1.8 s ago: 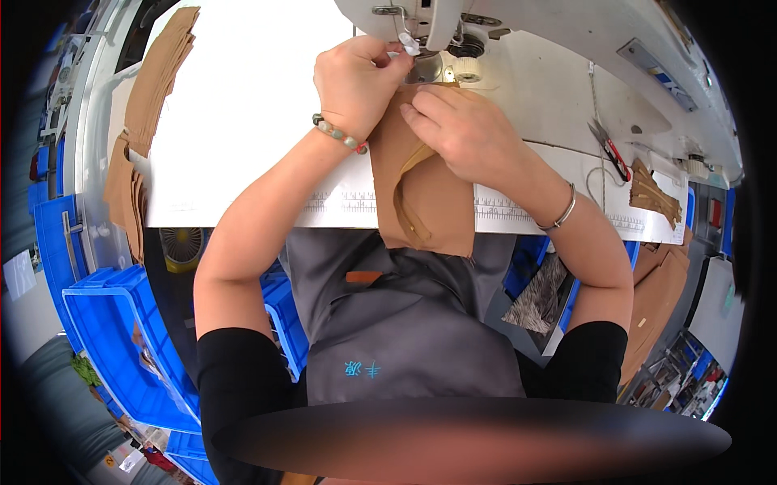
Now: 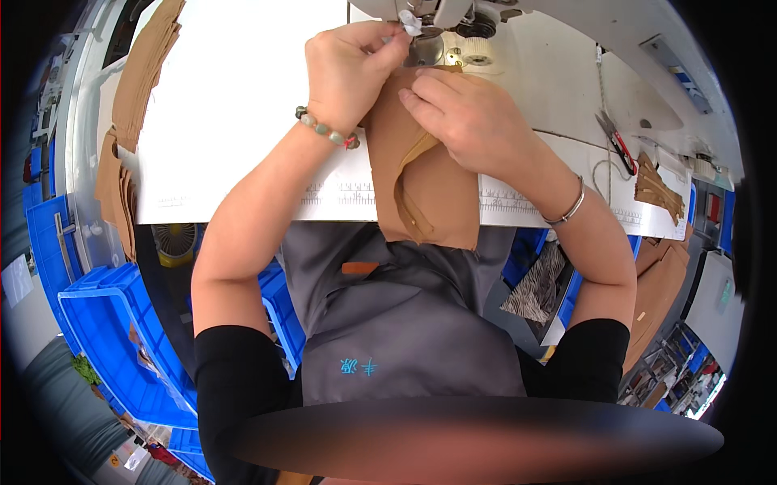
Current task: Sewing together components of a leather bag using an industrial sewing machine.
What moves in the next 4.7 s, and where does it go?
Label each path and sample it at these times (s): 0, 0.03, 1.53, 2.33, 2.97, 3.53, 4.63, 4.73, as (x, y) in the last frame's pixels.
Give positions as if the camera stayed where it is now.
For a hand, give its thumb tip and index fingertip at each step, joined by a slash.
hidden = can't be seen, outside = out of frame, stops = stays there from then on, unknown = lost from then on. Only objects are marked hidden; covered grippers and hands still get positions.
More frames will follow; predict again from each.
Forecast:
brown leather panel: (425, 158) (425, 159) (424, 158) (422, 158) (432, 159) (436, 155) (439, 136) (438, 135)
brown zipper with gold teeth: (406, 160) (406, 161) (407, 159) (402, 159) (409, 151) (410, 143) (428, 143) (428, 148)
left hand: (405, 37)/(393, 36) (405, 36)/(394, 36) (346, 2)/outside (352, 107)/(366, 102) (386, 114)/(408, 82) (389, 123)/(401, 82) (378, 148)/(409, 121) (376, 192)/(406, 167)
right hand: (431, 118)/(422, 103) (430, 118)/(422, 102) (438, 116)/(411, 95) (425, 121)/(411, 98) (433, 117)/(424, 95) (438, 100)/(430, 85) (461, 95)/(425, 79) (450, 108)/(409, 103)

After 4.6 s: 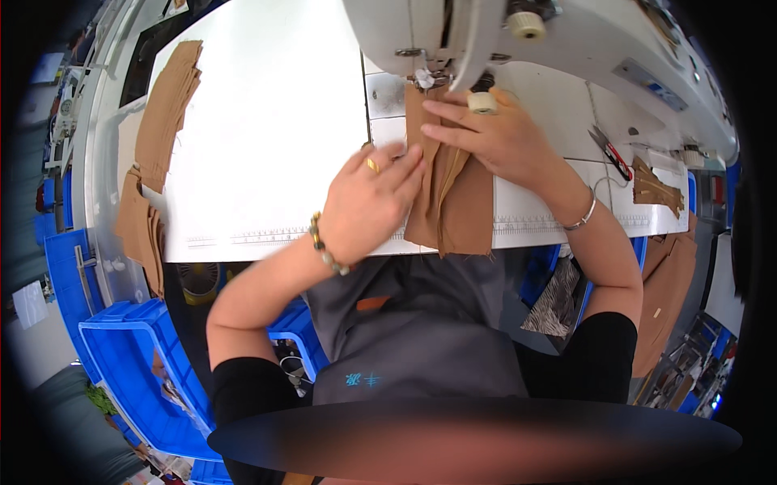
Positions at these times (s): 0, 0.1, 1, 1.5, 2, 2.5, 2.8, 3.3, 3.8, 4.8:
brown zipper with gold teeth: (442, 179) (443, 184) (444, 219) (452, 178) (441, 181) (440, 182) (440, 182) (438, 185) (438, 182) (445, 177)
left hand: (398, 187)/(425, 161) (399, 228)/(425, 203) (424, 152)/(419, 108) (419, 177)/(421, 122) (414, 180)/(420, 114) (406, 179)/(417, 121) (408, 180)/(424, 115) (409, 187)/(421, 124) (414, 183)/(420, 121) (419, 178)/(421, 115)
right hand: (467, 132)/(435, 120) (458, 145)/(422, 144) (450, 271)/(431, 253) (458, 163)/(439, 143) (447, 157)/(426, 133) (446, 156)/(428, 131) (442, 159)/(429, 132) (451, 172)/(428, 133) (448, 175)/(430, 131) (453, 164)/(435, 121)

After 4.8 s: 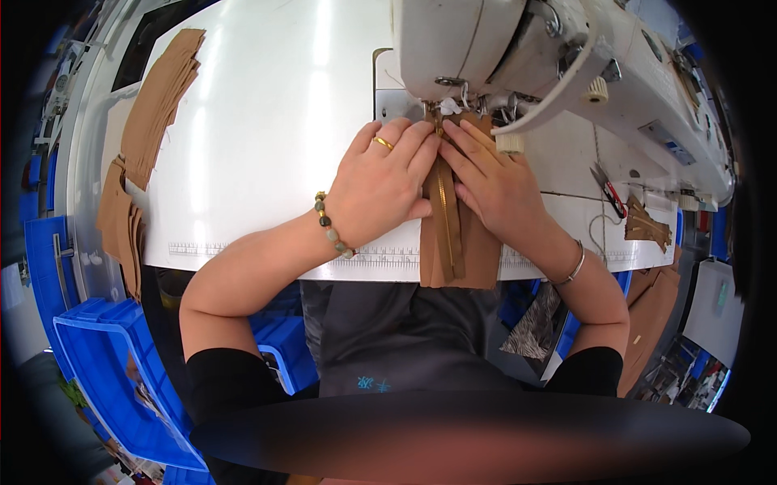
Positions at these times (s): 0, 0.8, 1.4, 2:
left hand: (418, 202)/(429, 138) (413, 258)/(431, 223) (413, 265)/(432, 230) (420, 280)/(432, 238)
right hand: (454, 190)/(443, 146) (446, 285)/(432, 272) (441, 298)/(448, 275) (434, 215)/(428, 152)

